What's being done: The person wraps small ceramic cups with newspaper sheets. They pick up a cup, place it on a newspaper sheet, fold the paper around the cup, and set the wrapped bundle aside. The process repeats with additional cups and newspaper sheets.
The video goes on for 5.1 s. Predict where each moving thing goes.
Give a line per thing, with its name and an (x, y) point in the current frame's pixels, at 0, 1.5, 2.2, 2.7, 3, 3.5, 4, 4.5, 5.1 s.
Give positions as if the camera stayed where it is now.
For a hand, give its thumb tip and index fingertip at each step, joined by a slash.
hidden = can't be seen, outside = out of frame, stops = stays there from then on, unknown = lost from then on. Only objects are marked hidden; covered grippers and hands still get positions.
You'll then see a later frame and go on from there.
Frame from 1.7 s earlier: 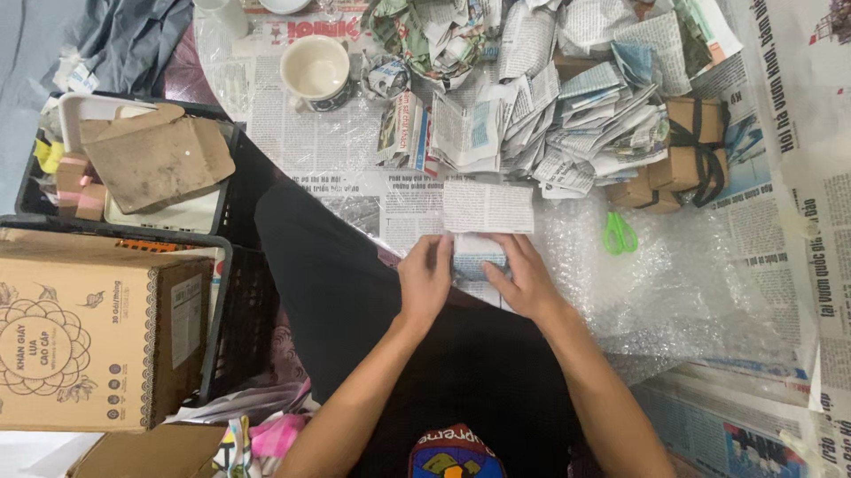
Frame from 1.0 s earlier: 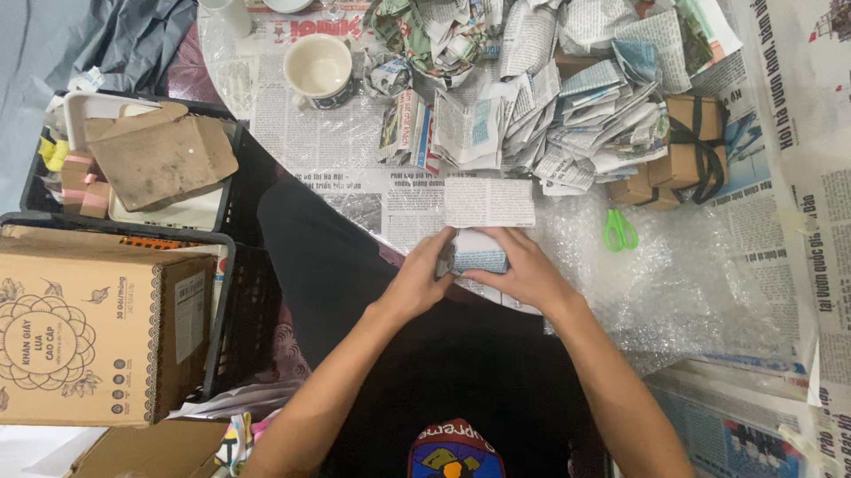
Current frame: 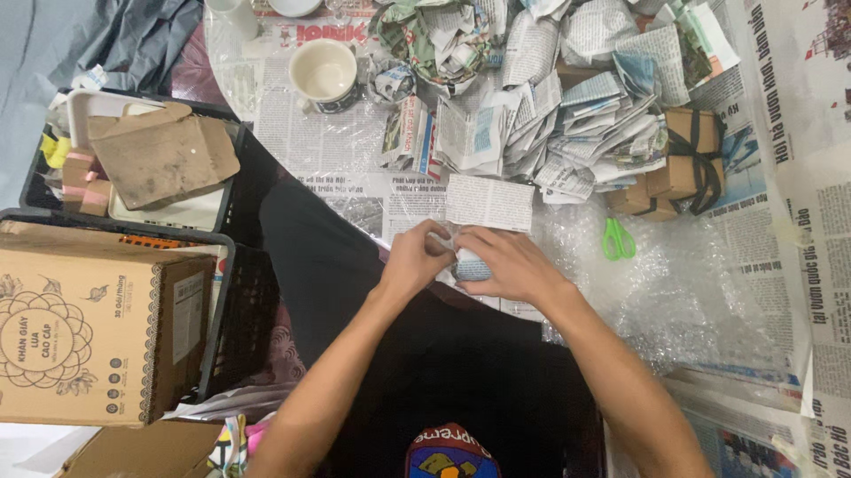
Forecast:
left hand: (453, 256)/(445, 237) (441, 275)/(436, 258) (468, 282)/(446, 219) (493, 286)/(476, 238) (491, 279)/(473, 234) (469, 238)/(464, 232) (468, 223)/(475, 221) (462, 213)/(457, 203) (452, 235)/(448, 234)
right hand: (461, 289)/(458, 242) (453, 277)/(452, 236) (445, 276)/(450, 223) (476, 215)/(478, 197) (487, 295)/(517, 245) (489, 282)/(494, 280) (489, 265)/(501, 233) (484, 232)/(489, 220) (485, 225)/(488, 217)

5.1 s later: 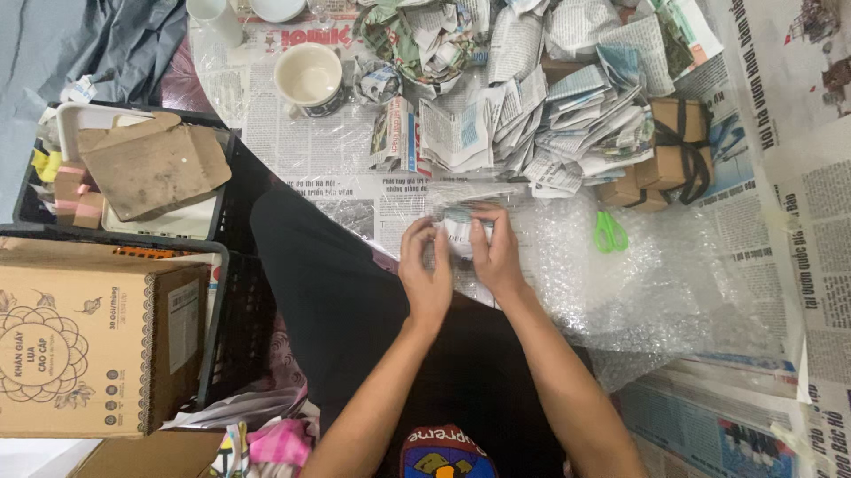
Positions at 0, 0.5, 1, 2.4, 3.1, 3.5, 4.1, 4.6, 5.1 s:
newspaper wrapping sheet with blue patch and dark photo: (460, 230) (459, 229) (460, 230) (458, 207) (458, 201) (455, 199) (451, 201) (459, 210) (455, 233)
left hand: (443, 233)/(439, 233) (468, 253)/(438, 225) (449, 240)/(441, 222) (482, 242)/(437, 198) (472, 225)/(446, 184) (463, 227)/(448, 183) (434, 235)/(435, 247) (446, 223)/(449, 214) (441, 220)/(449, 205)
right hand: (477, 223)/(480, 214) (477, 222)/(480, 214) (478, 219)/(479, 214) (469, 181)/(470, 184) (473, 183)/(483, 176) (437, 208)/(452, 188) (439, 198)/(453, 184) (450, 203)/(461, 191) (451, 207)/(471, 197)

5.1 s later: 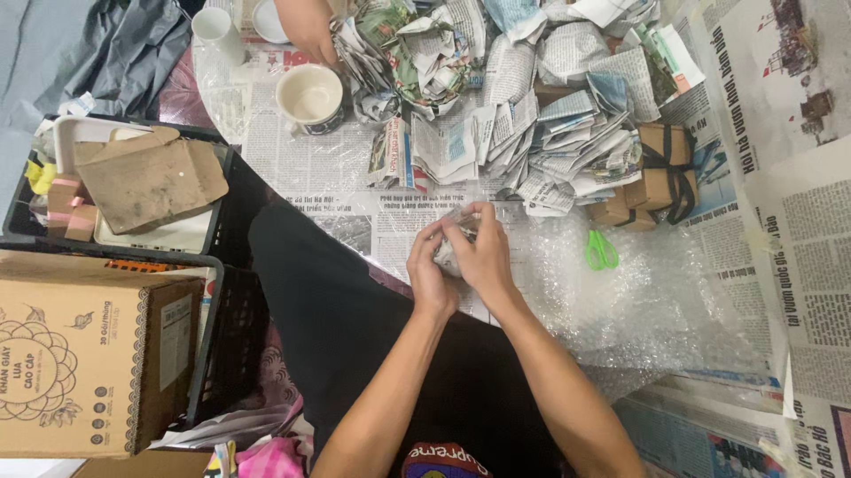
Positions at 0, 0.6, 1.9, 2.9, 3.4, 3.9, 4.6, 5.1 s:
newspaper wrapping sheet with blue patch and dark photo: (451, 247) (455, 257) (442, 288) (453, 304) (455, 314) (468, 313) (479, 322) (472, 316)
left hand: (437, 234)/(445, 219) (428, 236)/(439, 212) (419, 251)/(435, 251) (435, 257)/(440, 227) (445, 280)/(452, 248) (454, 274)/(475, 274) (437, 302)/(462, 290) (425, 278)/(462, 278)
right hand: (447, 222)/(466, 212) (445, 248)/(458, 226) (463, 277)/(469, 262) (471, 300)/(469, 272) (481, 306)/(473, 281) (496, 310)/(491, 283) (514, 363)/(526, 341) (472, 363)/(502, 315)

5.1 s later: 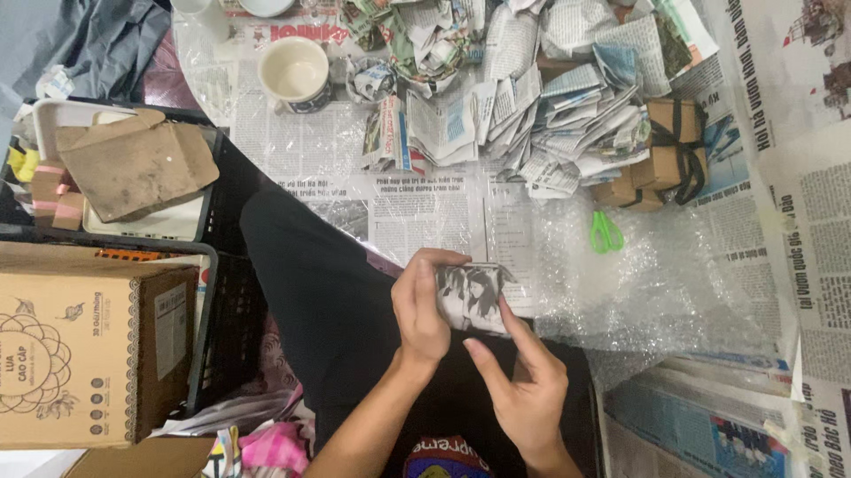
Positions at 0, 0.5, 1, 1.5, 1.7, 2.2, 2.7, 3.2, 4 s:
newspaper wrapping sheet with blue patch and dark photo: (471, 297) (474, 305) (462, 290) (440, 280) (432, 268) (433, 221) (480, 140) (456, 120) (470, 79)
left hand: (421, 259)/(460, 259) (433, 281)/(458, 272) (411, 271)/(433, 266) (408, 262)/(430, 255) (413, 261)/(433, 248) (406, 219)/(428, 210) (438, 129)/(466, 130) (418, 113)/(443, 109) (439, 55)/(465, 63)
right hand: (472, 345)/(501, 295) (507, 333)/(507, 317) (478, 315)/(474, 289) (452, 312)/(468, 299) (444, 279)/(446, 271) (451, 219)/(453, 210) (505, 139)/(546, 80) (486, 125)/(482, 104) (493, 70)/(478, 40)

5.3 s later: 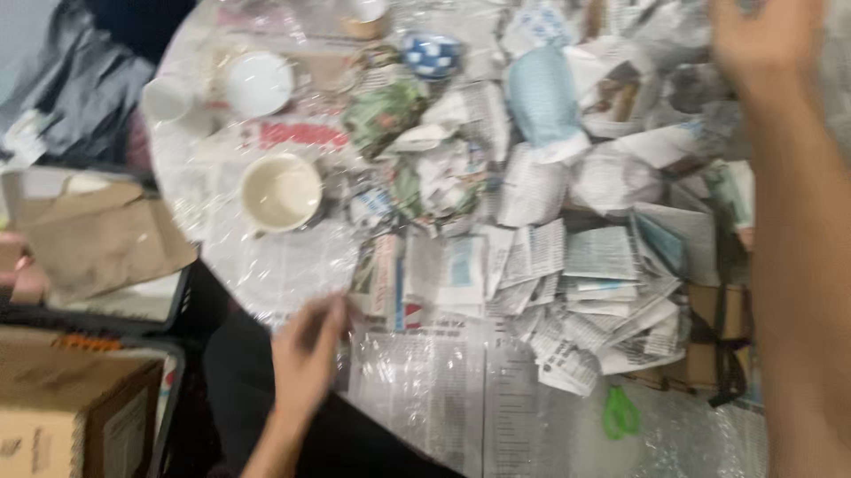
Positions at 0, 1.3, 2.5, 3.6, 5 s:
newspaper wrapping sheet with blue patch and dark photo: (738, 11) (684, 42) hidden hidden hidden
stack of folded newspaper sheets: hidden (168, 188) (168, 188) (168, 188) (486, 282)
folded newspaper sheet with blue lettering: hidden hidden hidden (514, 322) (529, 353)
left hand: (339, 314)/(346, 303) (324, 376)/(320, 369) (339, 392)/(331, 384) (354, 395)/(348, 388) (470, 366)/(471, 316)
right hand: outside (436, 363)/(441, 343) (423, 347)/(428, 337) (437, 375)/(445, 358) (480, 395)/(482, 365)

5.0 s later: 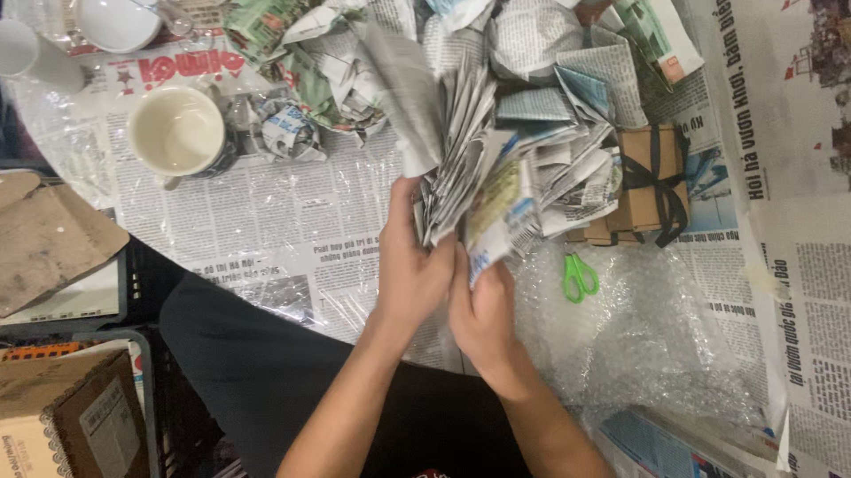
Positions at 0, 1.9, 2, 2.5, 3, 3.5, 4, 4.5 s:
stack of folded newspaper sheets: (445, 149) (598, 102) (598, 102) hidden hidden hidden hidden hidden
folded newspaper sheet with blue lettering: (503, 210) hidden (619, 268) (468, 291) (472, 280) (489, 276) (511, 302) (451, 346)
small clear stemmed glass: hidden hidden hidden hidden (298, 248) (415, 297) (425, 304) (425, 304)
right hand: (461, 254)/(457, 228) (684, 237)/(702, 227) (610, 270)/(623, 259) (457, 303)/(462, 290) (467, 298)/(470, 285) (482, 293)/(493, 281) (501, 323)/(524, 306) (463, 370)/(475, 331)

